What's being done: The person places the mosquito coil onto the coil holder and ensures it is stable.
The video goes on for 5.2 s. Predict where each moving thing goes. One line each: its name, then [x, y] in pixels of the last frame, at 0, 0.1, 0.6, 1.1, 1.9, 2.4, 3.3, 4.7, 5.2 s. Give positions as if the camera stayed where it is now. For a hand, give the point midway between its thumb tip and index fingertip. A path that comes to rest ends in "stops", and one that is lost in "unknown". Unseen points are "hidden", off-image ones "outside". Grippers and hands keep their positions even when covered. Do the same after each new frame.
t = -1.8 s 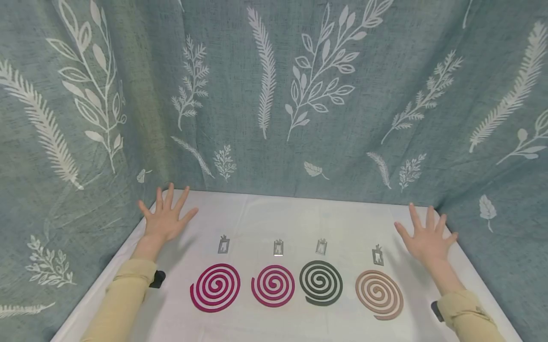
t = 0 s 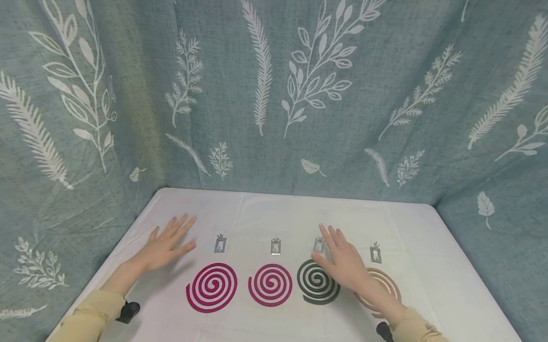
magenta mosquito coil: [212, 287] [212, 287] [212, 287] [212, 287] [212, 287] [212, 287] [213, 287] [216, 273] [223, 258]
left hand: [188, 228] [189, 229] [194, 233] [198, 243] [198, 266] [196, 268] [198, 268] [199, 257] [200, 247]
right hand: [305, 237] [300, 239] [278, 248] [255, 260] [228, 279] [225, 282] [224, 280] [226, 263] [238, 249]

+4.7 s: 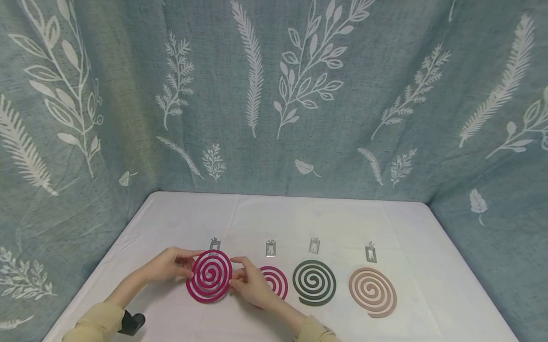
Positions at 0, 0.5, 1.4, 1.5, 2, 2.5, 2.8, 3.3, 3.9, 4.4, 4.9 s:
magenta mosquito coil: [210, 276] [217, 261] [219, 239] [218, 240] stops
left hand: [193, 260] [194, 251] [190, 234] [190, 235] [189, 240] stops
right hand: [220, 266] [232, 252] [230, 240] [229, 240] [226, 244] stops

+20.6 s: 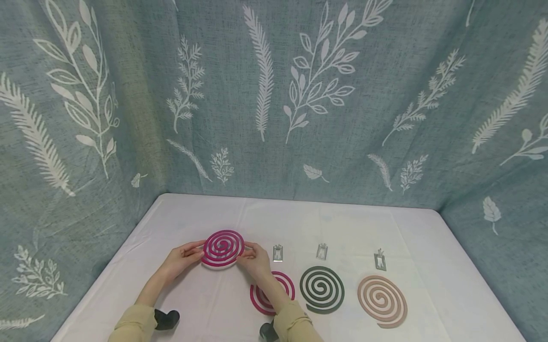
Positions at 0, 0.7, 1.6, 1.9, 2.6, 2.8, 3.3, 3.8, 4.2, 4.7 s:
left hand: [198, 244] [197, 244] [197, 243] [197, 242] [193, 243] [192, 243] [190, 241] [182, 240] [197, 235] [230, 249]

